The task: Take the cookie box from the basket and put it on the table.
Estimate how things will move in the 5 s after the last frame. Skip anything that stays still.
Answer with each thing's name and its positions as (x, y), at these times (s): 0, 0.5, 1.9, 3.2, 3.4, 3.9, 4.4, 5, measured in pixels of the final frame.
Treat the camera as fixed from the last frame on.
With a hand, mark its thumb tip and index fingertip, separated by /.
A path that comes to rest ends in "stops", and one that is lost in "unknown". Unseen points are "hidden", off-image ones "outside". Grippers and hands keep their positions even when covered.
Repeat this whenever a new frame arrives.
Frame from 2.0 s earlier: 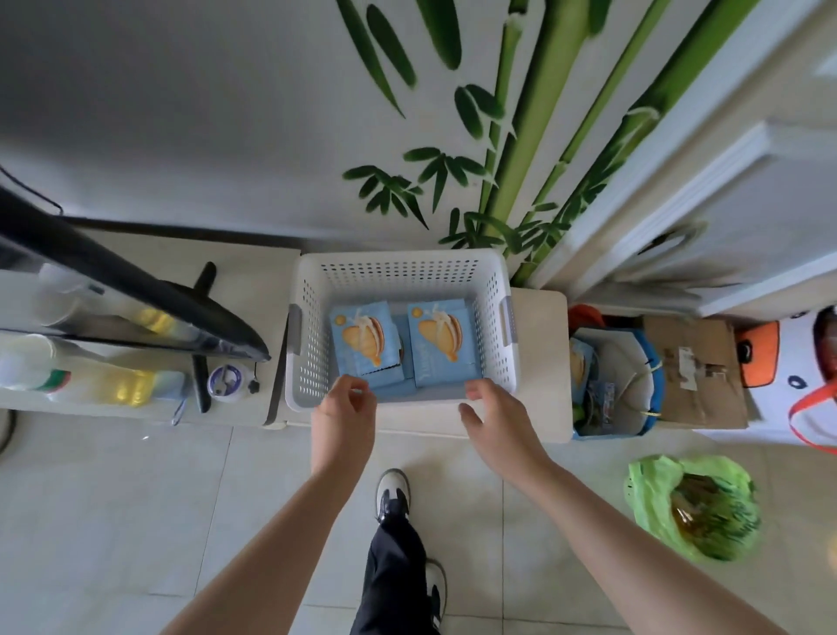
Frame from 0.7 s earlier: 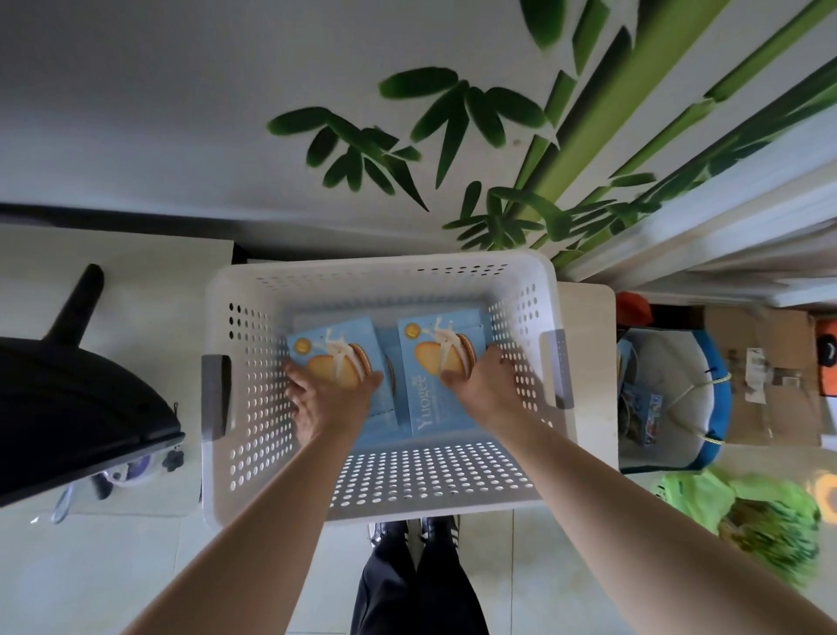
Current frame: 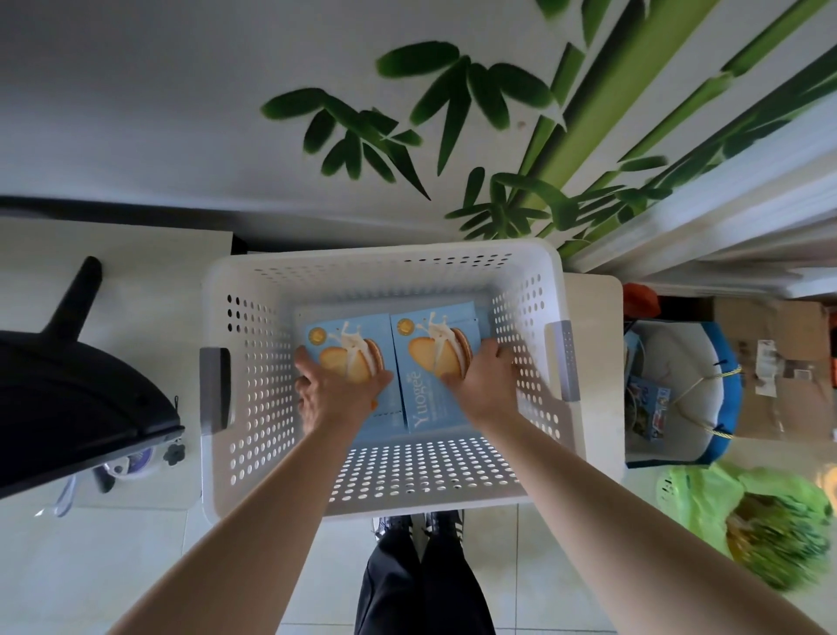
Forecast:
blue cookie box: (349, 367) (342, 371) hidden hidden hidden hidden hidden outside
left hand: (391, 375)/(302, 347) (379, 383)/(287, 353) unknown
right hand: (445, 371)/(480, 350) (452, 336)/(449, 360) unknown

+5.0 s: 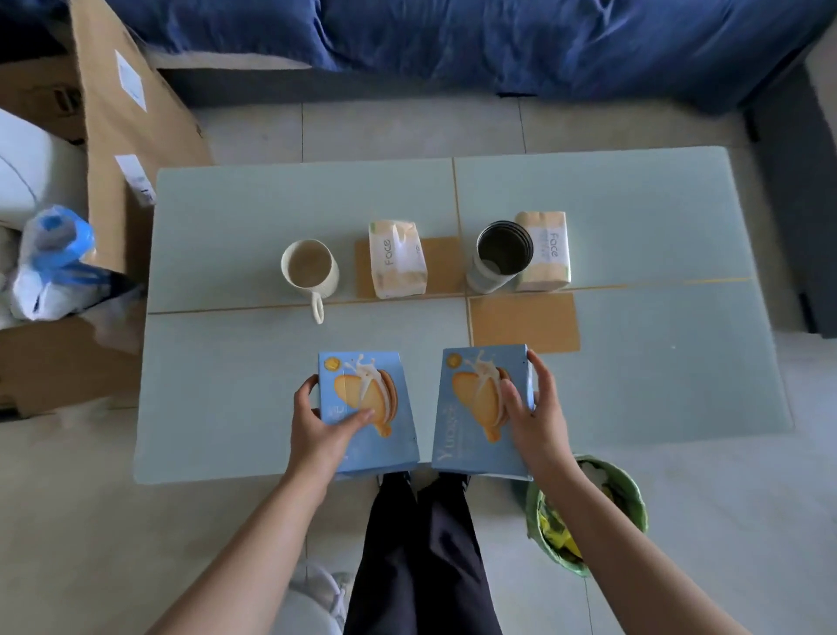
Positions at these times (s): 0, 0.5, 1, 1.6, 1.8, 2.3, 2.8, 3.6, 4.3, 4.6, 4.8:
blue cookie box: (366, 411) (379, 357) (374, 366) (379, 360) (383, 360) (378, 355) (378, 355) (378, 355) hidden hidden hidden
blue cookie box: (483, 410) (506, 352) (512, 350) (509, 349) (508, 350) (511, 350) (511, 350) (511, 350) hidden hidden hidden
left hand: (372, 408)/(325, 376) (384, 361)/(346, 331) (382, 363)/(338, 346) (409, 354)/(352, 330) (417, 361)/(355, 332) (422, 361)/(366, 326) (458, 385)/(454, 334) outside outside outside outside
right hand: (503, 376)/(523, 347) (503, 349)/(536, 323) (512, 350)/(535, 345) (510, 344)/(535, 336) (510, 344)/(533, 340) (546, 347)/(557, 339) (612, 435)/(629, 413) outside outside outside outside

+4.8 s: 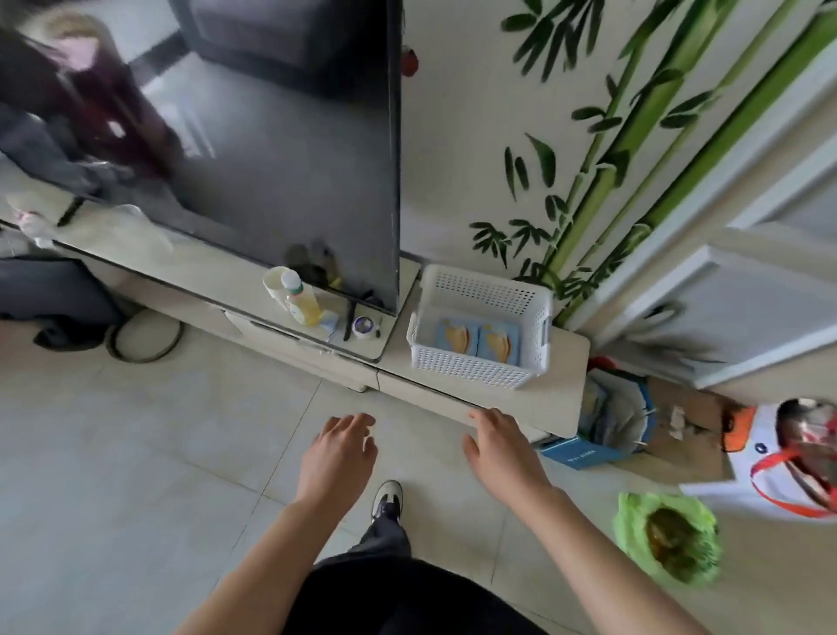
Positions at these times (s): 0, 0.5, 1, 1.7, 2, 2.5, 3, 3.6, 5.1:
blue cookie box: (456, 339) (456, 339) (456, 339) (456, 339) (456, 339) (452, 339) (452, 341) (470, 307) (356, 395)
blue cookie box: (498, 346) (498, 346) (498, 346) (498, 346) (498, 346) (491, 347) (494, 342) (521, 300) (429, 332)
left hand: (366, 433)/(372, 413) (438, 342)/(444, 332) (470, 330)/(468, 329) (470, 341)/(432, 326) (476, 348)/(431, 330) (469, 350)/(428, 328) (466, 342)/(430, 338) (483, 307)/(452, 309) (339, 392)/(313, 403)
right hand: (467, 431)/(471, 413) (531, 355)/(537, 346) (533, 335)/(536, 329) (499, 342)/(515, 346) (495, 349)/(519, 350) (487, 352)/(509, 357) (514, 331)/(507, 346) (543, 285)/(535, 300) (436, 289)/(433, 316)

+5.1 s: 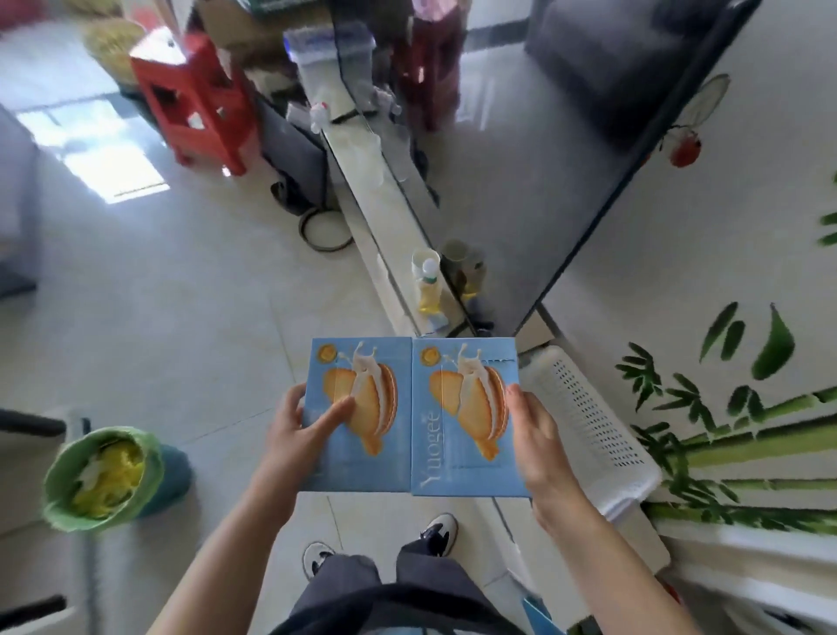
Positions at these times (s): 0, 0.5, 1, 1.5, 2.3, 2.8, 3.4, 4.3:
blue cookie box: (357, 414) (69, 532) outside outside outside outside outside outside
blue cookie box: (468, 416) (207, 472) outside outside outside outside outside outside
left hand: (350, 398)/(331, 387) (50, 519)/(39, 507) outside outside outside outside outside outside
right hand: (510, 384)/(490, 404) (234, 417)/(226, 431) outside outside outside outside outside outside

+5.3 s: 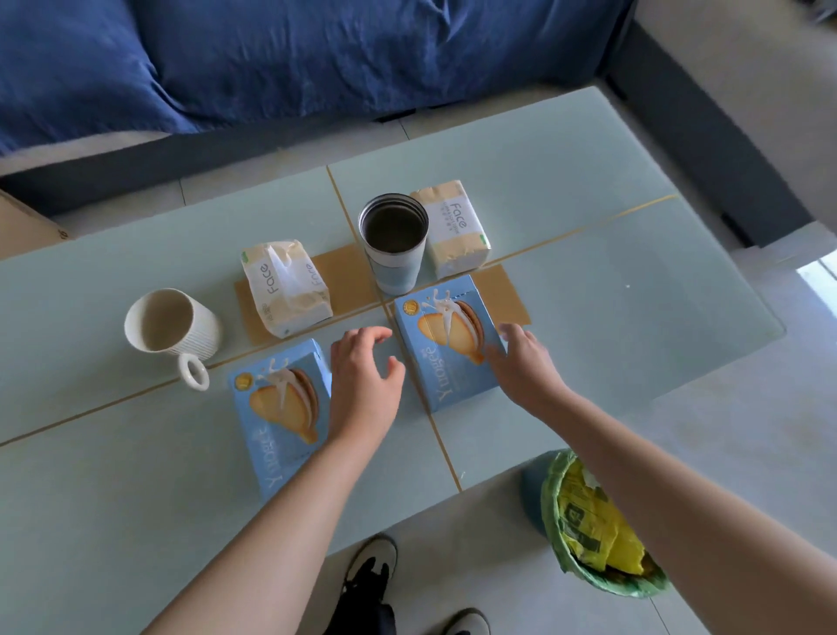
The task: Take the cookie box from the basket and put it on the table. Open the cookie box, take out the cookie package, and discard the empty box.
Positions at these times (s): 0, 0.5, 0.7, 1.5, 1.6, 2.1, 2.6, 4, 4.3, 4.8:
blue cookie box: (450, 339) (447, 343) (449, 338) (461, 335) (465, 331) (532, 409) (596, 539) (603, 518) (593, 483) (566, 445)
left hand: (388, 361)/(387, 337) (396, 309)/(391, 310) (399, 301)/(397, 315) (446, 314)/(438, 301) (451, 313)/(439, 288) (518, 390)/(513, 363) (577, 565)/(574, 492) (592, 501)/(580, 476) (578, 493)/(572, 485) (558, 457)/(558, 439)
right hand: (489, 345)/(498, 330) (474, 311)/(485, 333) (475, 311)/(483, 337) (494, 313)/(500, 347) (504, 313)/(507, 347) (583, 402)/(566, 421) (644, 537)/(619, 547) (642, 516)/(637, 503) (632, 484)/(645, 467) (584, 427)/(592, 427)

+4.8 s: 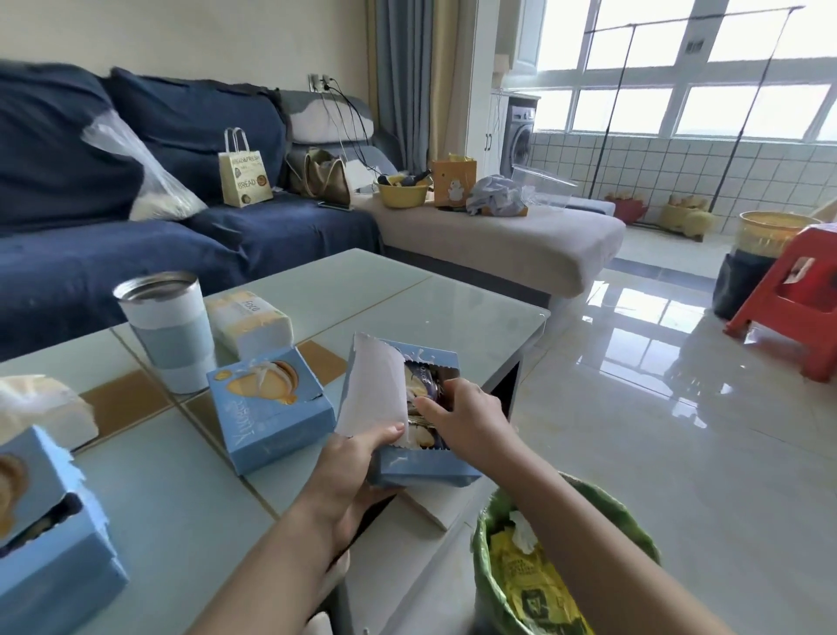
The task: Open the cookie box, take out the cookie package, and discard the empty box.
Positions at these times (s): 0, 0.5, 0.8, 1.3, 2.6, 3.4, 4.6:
blue cookie box: (408, 416) (369, 398) (366, 385) (333, 400) (277, 385) (258, 379) (79, 396)
bunch of dark cookie packets: (424, 399) (359, 358) (337, 351) (273, 376) (181, 328) (195, 309) (67, 385)
left hand: (403, 429)/(402, 422) (369, 402)/(379, 395) (366, 399)/(362, 382) (326, 404)/(315, 389) (273, 381)/(257, 373) (257, 385)/(233, 386) (91, 416)/(55, 416)
right hand: (419, 394)/(437, 406) (372, 372)/(394, 380) (371, 356)/(389, 367) (329, 387)/(371, 396) (315, 336)/(318, 340) (324, 309)/(322, 311) (267, 341)/(264, 353)

